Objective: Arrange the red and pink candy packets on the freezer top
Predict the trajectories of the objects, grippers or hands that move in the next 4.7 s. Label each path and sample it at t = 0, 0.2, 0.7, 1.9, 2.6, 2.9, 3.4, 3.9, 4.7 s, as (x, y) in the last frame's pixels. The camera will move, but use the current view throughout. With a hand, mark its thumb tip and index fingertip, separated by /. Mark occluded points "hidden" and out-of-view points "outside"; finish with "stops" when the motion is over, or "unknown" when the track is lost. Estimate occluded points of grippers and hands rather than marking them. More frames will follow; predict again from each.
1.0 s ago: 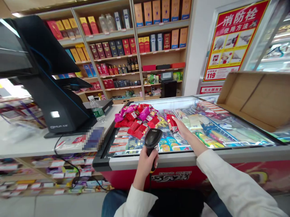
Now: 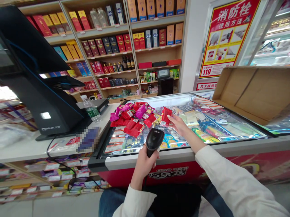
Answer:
red candy packet: (166, 116) (168, 115) (200, 109) (208, 113) stops
red candy packet: (150, 121) (150, 121) (150, 121) (167, 113) (165, 116) (165, 117) (170, 113) (179, 113) (198, 113)
pink candy packet: hidden hidden hidden (151, 118) (151, 118) (151, 118) (151, 118) (151, 118) (157, 120)
right hand: (166, 116)/(165, 114) (167, 116)/(166, 113) (199, 108)/(200, 105) (163, 118)/(166, 112) (163, 118)/(164, 113) (163, 119)/(164, 113) (168, 115)/(172, 112) (186, 110)/(185, 106) (158, 123)/(156, 117)

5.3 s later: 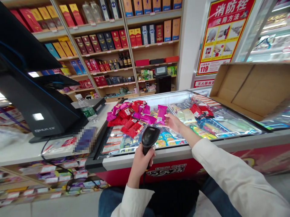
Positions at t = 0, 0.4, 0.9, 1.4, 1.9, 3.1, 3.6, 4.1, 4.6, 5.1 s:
pink candy packet: (161, 115) (160, 114) (161, 113) (161, 114) (161, 112) (191, 111) stops
pink candy packet: (148, 119) (148, 119) (148, 119) (148, 119) (148, 119) (150, 118) (160, 113) (162, 116) (162, 114) (166, 109)
right hand: (162, 116)/(164, 116) (162, 116)/(162, 113) (161, 115)/(162, 113) (161, 116)/(162, 112) (162, 114)/(163, 112) (152, 123)/(155, 116) (161, 112)/(163, 110) (160, 114)/(162, 112) (160, 113)/(162, 110) (164, 112)/(169, 107)

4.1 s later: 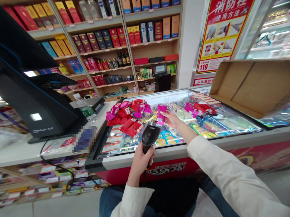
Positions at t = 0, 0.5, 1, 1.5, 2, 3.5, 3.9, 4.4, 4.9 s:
black barcode scanner: (150, 137) (150, 137) (150, 138) (149, 139) (140, 145) (148, 141) (148, 140) (147, 139) (146, 140)
pink candy packet: (161, 115) (161, 113) (165, 108) (180, 106) (181, 113) stops
red candy packet: (134, 129) (134, 129) (134, 129) (134, 129) (134, 129) (161, 114) (161, 114) (163, 112) (176, 109)
left hand: (156, 145)/(151, 148) (155, 145)/(151, 149) (155, 145)/(151, 149) (154, 148)/(150, 150) (146, 152)/(143, 155) (151, 150)/(148, 151) (151, 150)/(148, 150) stops
right hand: (159, 113)/(161, 110) (159, 112)/(161, 109) (163, 111)/(169, 106) (181, 106)/(180, 103) (141, 130)/(134, 125) (156, 118)/(156, 117) (155, 119)/(157, 117) (160, 117)/(165, 112) (176, 110)/(177, 106)

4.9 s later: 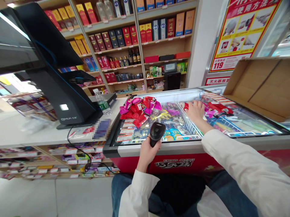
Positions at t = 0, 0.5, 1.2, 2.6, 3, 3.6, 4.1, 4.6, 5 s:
red candy packet: (186, 107) (181, 111) (181, 111) (181, 111) hidden hidden hidden hidden hidden
red candy packet: (140, 121) (140, 121) (160, 118) (167, 111) (179, 103) hidden hidden hidden hidden
pink candy packet: hidden hidden (158, 106) (158, 106) (158, 106) (158, 106) (158, 106) (159, 107) (166, 112)
right hand: (186, 108)/(187, 104) (146, 122)/(140, 115) (160, 122)/(161, 119) (165, 114)/(164, 112) (178, 105)/(181, 106) (178, 113)/(175, 111) (165, 107)/(166, 105) (159, 111)/(158, 104) (166, 118)/(164, 111)

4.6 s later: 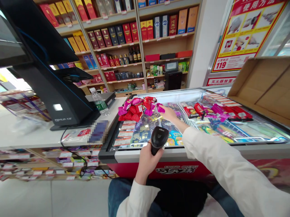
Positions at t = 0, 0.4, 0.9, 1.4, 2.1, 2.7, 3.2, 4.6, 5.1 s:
pink candy packet: (160, 108) (168, 115) (170, 114) (171, 115) (171, 114) (208, 102) (214, 106) stops
pink candy packet: hidden (155, 111) (155, 111) (155, 111) (155, 111) (155, 111) (155, 111) (170, 114) (169, 114)
right hand: (161, 113)/(159, 105) (167, 120)/(166, 113) (170, 114)/(173, 106) (172, 108)/(172, 108) (172, 107)/(169, 107) (204, 100)/(206, 100) (164, 110)/(161, 106) (167, 116)/(169, 114) (166, 118)/(168, 116)

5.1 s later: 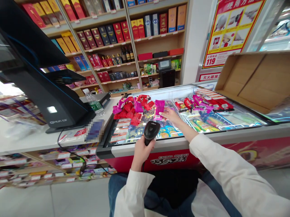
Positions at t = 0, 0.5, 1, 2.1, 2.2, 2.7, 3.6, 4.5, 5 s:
black barcode scanner: (151, 132) (152, 132) (152, 134) (152, 133) (152, 133) (150, 132) (146, 128) (147, 130) (147, 130)
pink candy packet: (159, 109) (170, 104) (177, 107) stops
red candy packet: (149, 105) (149, 105) (149, 105) (160, 106) (159, 106) (157, 108) (179, 98) (184, 100) (184, 100)
red candy packet: (136, 119) (136, 119) (136, 119) (136, 119) (136, 119) (136, 119) (136, 119) (136, 119) (147, 118)
pink candy packet: (139, 107) (139, 107) (139, 107) (139, 107) (139, 107) (139, 107) (139, 107) (139, 107) (147, 111)
left hand: (154, 139)/(151, 142) (153, 140)/(151, 141) (154, 141)/(151, 143) (154, 140)/(151, 142) (154, 140)/(151, 142) (153, 140)/(151, 142) (151, 134)/(150, 138) stops
right hand: (157, 113)/(160, 111) (168, 107)/(173, 106) (161, 106)/(159, 100) (157, 105)/(158, 108) (156, 109)/(157, 108) (156, 108)/(156, 111) (176, 97)/(182, 100) (141, 117)/(135, 118) (151, 122)/(151, 119)

